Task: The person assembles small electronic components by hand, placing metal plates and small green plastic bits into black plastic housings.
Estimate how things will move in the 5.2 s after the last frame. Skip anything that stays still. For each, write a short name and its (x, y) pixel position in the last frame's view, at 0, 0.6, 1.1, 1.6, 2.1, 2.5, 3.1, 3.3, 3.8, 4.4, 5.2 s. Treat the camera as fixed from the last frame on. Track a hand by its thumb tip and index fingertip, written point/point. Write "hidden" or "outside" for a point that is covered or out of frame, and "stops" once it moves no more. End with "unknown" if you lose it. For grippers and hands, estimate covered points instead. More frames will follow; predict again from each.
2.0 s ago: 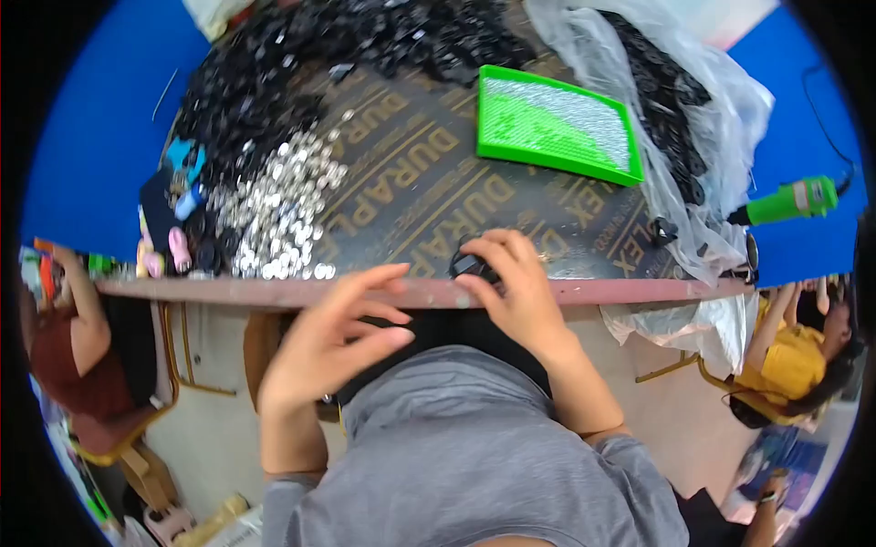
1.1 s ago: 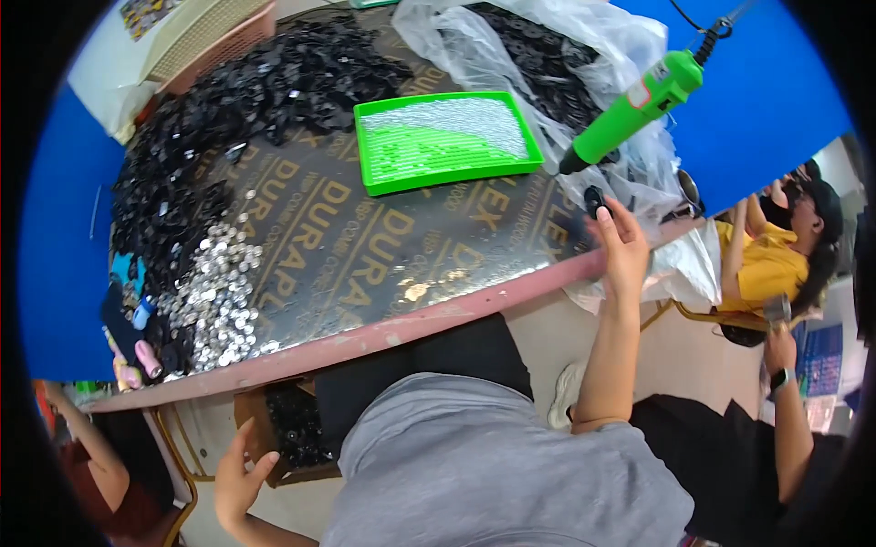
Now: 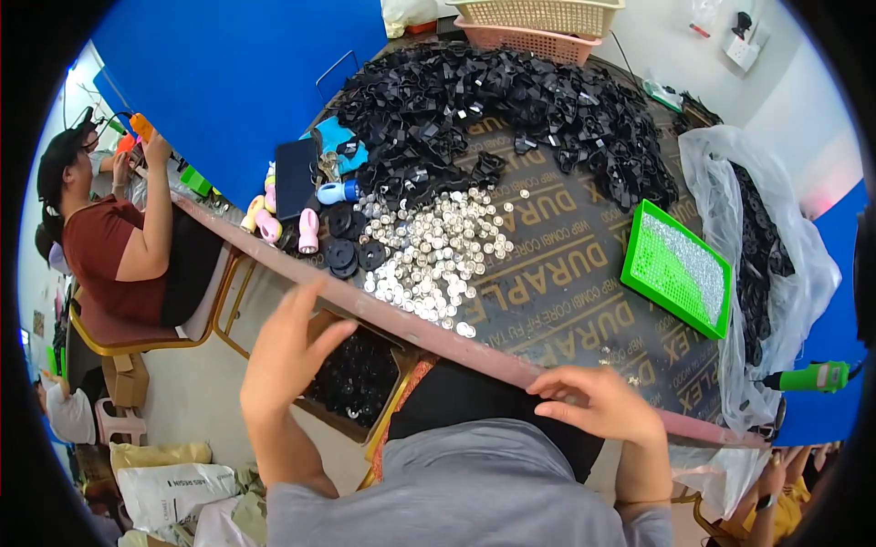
handful of black plastic housings: hidden (483, 168) (615, 323) (632, 343) (613, 337) (618, 330) (624, 326) hidden hidden hidden hidden
handful of black plastic housings: hidden (403, 142) (400, 134) (500, 148) (576, 297) (576, 297) (576, 297) (576, 297) hidden hidden hidden
handful of black plastic housings: hidden hidden hidden hidden (440, 146) (463, 149) (458, 143) (447, 142) (429, 138) (533, 278) (577, 335)
black plastic housing: hidden hidden hidden hidden (466, 206) (466, 206) (466, 206) (466, 206) (454, 248) (455, 263) (455, 283)
left hand: (346, 333)/(321, 277) (395, 172)/(414, 124) (397, 146)/(400, 121) (505, 170)/(507, 156) (567, 307)/(581, 240) (468, 181)/(456, 123) (460, 159)/(446, 124) (455, 158)/(446, 127) (441, 138)/(429, 122) (535, 301)/(543, 257) (558, 399)/(583, 333)
right hand: (541, 408)/(537, 386) (477, 185)/(474, 164) (608, 340)/(604, 314) (617, 360)/(642, 304) (605, 339)/(620, 304) (604, 354)/(627, 302) (616, 342)/(632, 301) (547, 260)/(559, 218) (460, 238)/(478, 201) (592, 240)/(579, 236) (619, 374)/(640, 338)

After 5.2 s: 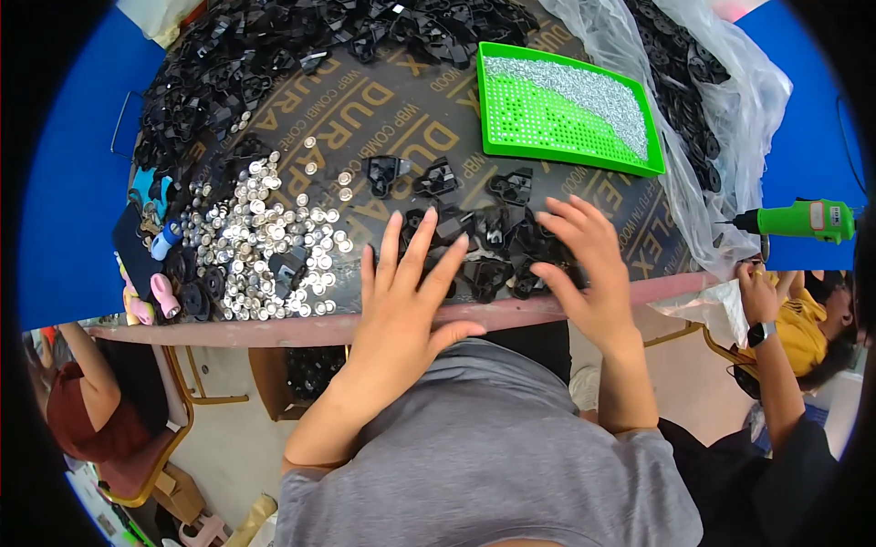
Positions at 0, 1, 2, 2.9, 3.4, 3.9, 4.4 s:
black plastic housing: hidden (392, 238) (412, 248) (419, 243) (408, 240) (393, 253) (397, 239)
black plastic housing: hidden (542, 233) (561, 221) (585, 225) (588, 230) (594, 225) (602, 219)
black plastic housing: hidden hidden hidden (545, 231) (545, 231) (549, 234) (559, 216)
left hand: (473, 328)/(463, 243) (389, 248)/(379, 219) (445, 268)/(443, 240) (412, 301)/(416, 271) (380, 272)/(393, 240) (389, 267)/(387, 231) (433, 288)/(430, 254)
right hand: (537, 268)/(545, 217) (520, 239)/(523, 193) (530, 213)/(536, 201) (617, 248)/(623, 228) (588, 239)/(589, 213) (560, 247)/(556, 213) (548, 289)/(553, 260)

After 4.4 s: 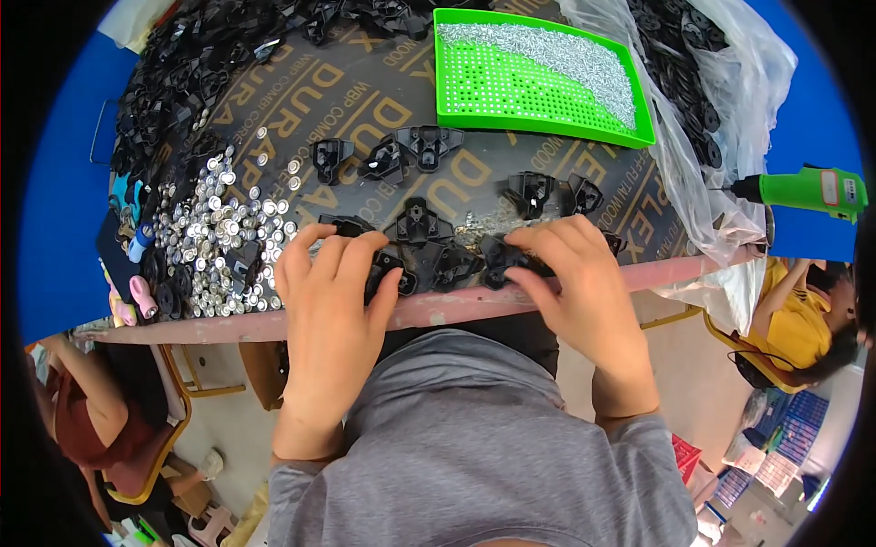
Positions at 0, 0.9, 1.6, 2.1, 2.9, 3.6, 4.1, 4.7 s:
black plastic housing: (242, 261) (242, 261) (242, 261) (244, 262) (246, 264) (368, 86) (319, 94) (319, 94)
black plastic housing: (383, 159) (378, 179) stops
left hand: (388, 278)/(380, 241) (280, 229)/(280, 182) (205, 213)/(193, 183) (288, 228)/(277, 204) (263, 274)/(236, 239) (244, 241)/(231, 216) (238, 252)/(231, 235) (246, 240)/(225, 211)
right hand: (517, 276)/(522, 244) (421, 179)/(392, 176) (419, 164)/(388, 136) (323, 176)/(311, 170) (305, 178)/(300, 169) (374, 97)/(402, 74) (318, 181)/(303, 167) (301, 209)/(285, 190)

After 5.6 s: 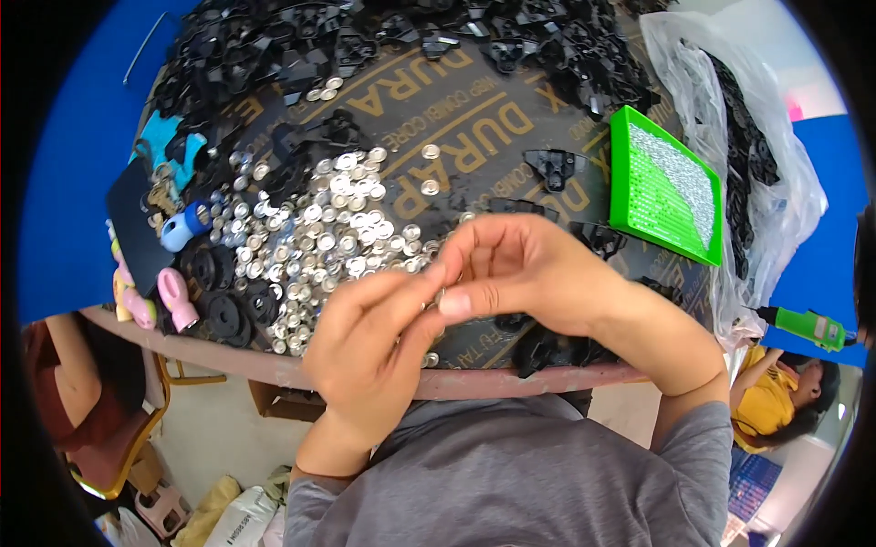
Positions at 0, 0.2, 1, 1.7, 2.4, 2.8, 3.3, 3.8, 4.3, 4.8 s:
stack of round metal plates: (435, 301) (476, 303) (474, 308) (476, 310) (476, 308) (479, 311) (480, 320) (488, 322) (485, 320) (481, 317)
round metal plate: hidden hidden (563, 195) (555, 155) (558, 163) (558, 170) stops
round metal plate: hidden hidden hidden hidden hidden hidden hidden (499, 316) (526, 218) (499, 305)
left hand: (436, 306)/(432, 266) (471, 311)/(479, 275) (477, 316)/(477, 279) (478, 319)/(480, 281) (477, 321)/(480, 282) (478, 321)/(479, 283) (481, 331)/(485, 289) (487, 332)/(493, 290) unknown
right hand: (447, 309)/(435, 282) (493, 293)/(475, 284) (576, 186)/(571, 157) (557, 160)/(563, 142) (558, 164)/(567, 155) (566, 163)/(573, 153) (497, 321)/(485, 308) (519, 324)/(521, 308) (546, 220)/(545, 213) (523, 306)/(523, 290)

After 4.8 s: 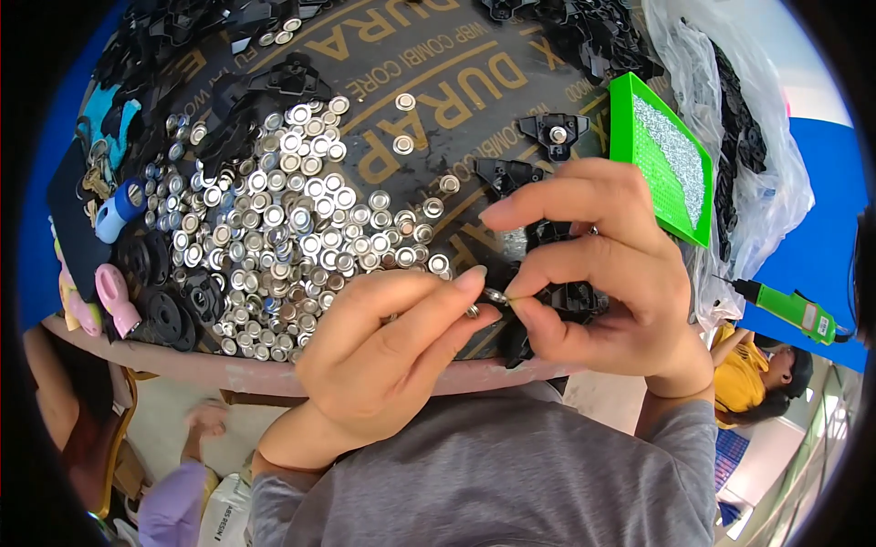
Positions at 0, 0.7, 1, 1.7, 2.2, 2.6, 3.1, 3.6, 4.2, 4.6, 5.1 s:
stack of round metal plates: (472, 309) (473, 319) (478, 316) (471, 304) (475, 304) (476, 305) (478, 305) (479, 305) (520, 358) (513, 347) (507, 345)
round metal plate: (495, 295) hidden hidden (516, 188) (522, 178) (524, 179) (527, 181) stops
left hand: (471, 319)/(475, 269) (469, 331)/(478, 277) (469, 326)/(480, 275) (469, 310)/(480, 265) (472, 310)/(483, 267) (474, 312)/(485, 271) (475, 312)/(484, 270) (476, 312)/(487, 270) (508, 364)/(532, 325) (509, 352)/(531, 318) (499, 348)/(529, 313)
right hand: (523, 295)/(529, 279) (507, 321)/(493, 307) (503, 319)/(497, 304) (537, 190)/(540, 185) (538, 182)/(528, 164) (540, 192)/(536, 173) (531, 198)/(540, 188) (536, 179)/(544, 170) (531, 369)/(536, 344) (616, 231)/(618, 222) (602, 222)/(604, 214)

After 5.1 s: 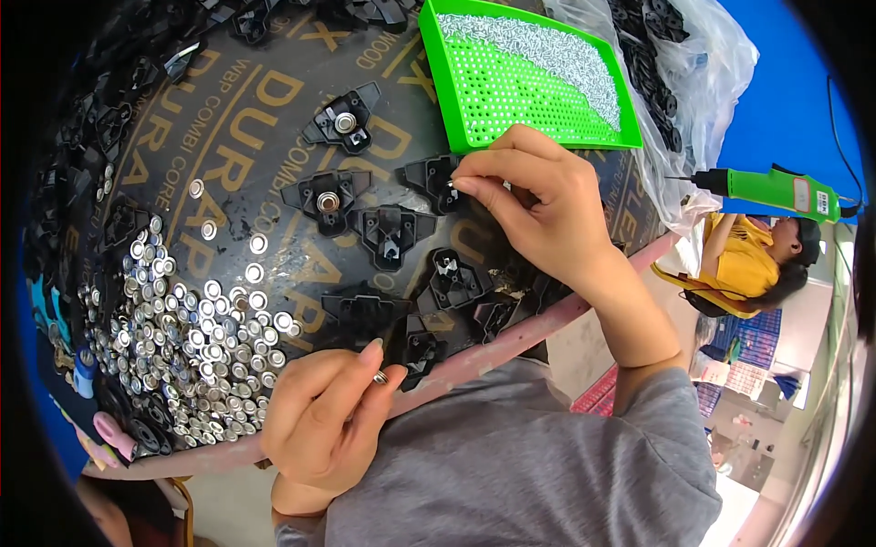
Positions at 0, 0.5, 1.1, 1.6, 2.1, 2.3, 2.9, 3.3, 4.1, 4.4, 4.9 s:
stack of round metal plates: (381, 377) (381, 378) (396, 383) (389, 371) (394, 372) (397, 372) (391, 375) (400, 404) (393, 400) (391, 374) (391, 365)
round metal plate: hidden hidden hidden (417, 236) (397, 234) (397, 232) (391, 242) (391, 242) (391, 242) hidden hidden
round metal plate: hidden hidden hidden hidden hidden hidden hidden hidden (401, 392) (381, 319) (377, 309)
left hand: (390, 373)/(374, 344) (398, 380)/(376, 346) (406, 386)/(382, 346) (396, 374)/(373, 341) (404, 375)/(379, 341) (408, 378)/(382, 342) (405, 382)/(375, 344) (411, 403)/(387, 374) (404, 403)/(377, 379) (399, 379)/(376, 356) (397, 370)/(376, 349)
right hand: (469, 181)/(464, 172) (465, 240)/(462, 218) (414, 389)/(398, 375) (446, 252)/(440, 239) (426, 235)/(420, 226) (428, 234)/(426, 227) (414, 376)/(404, 359) (416, 406)/(404, 392) (416, 396)/(414, 389) (410, 322)/(401, 312) (402, 316)/(399, 304)

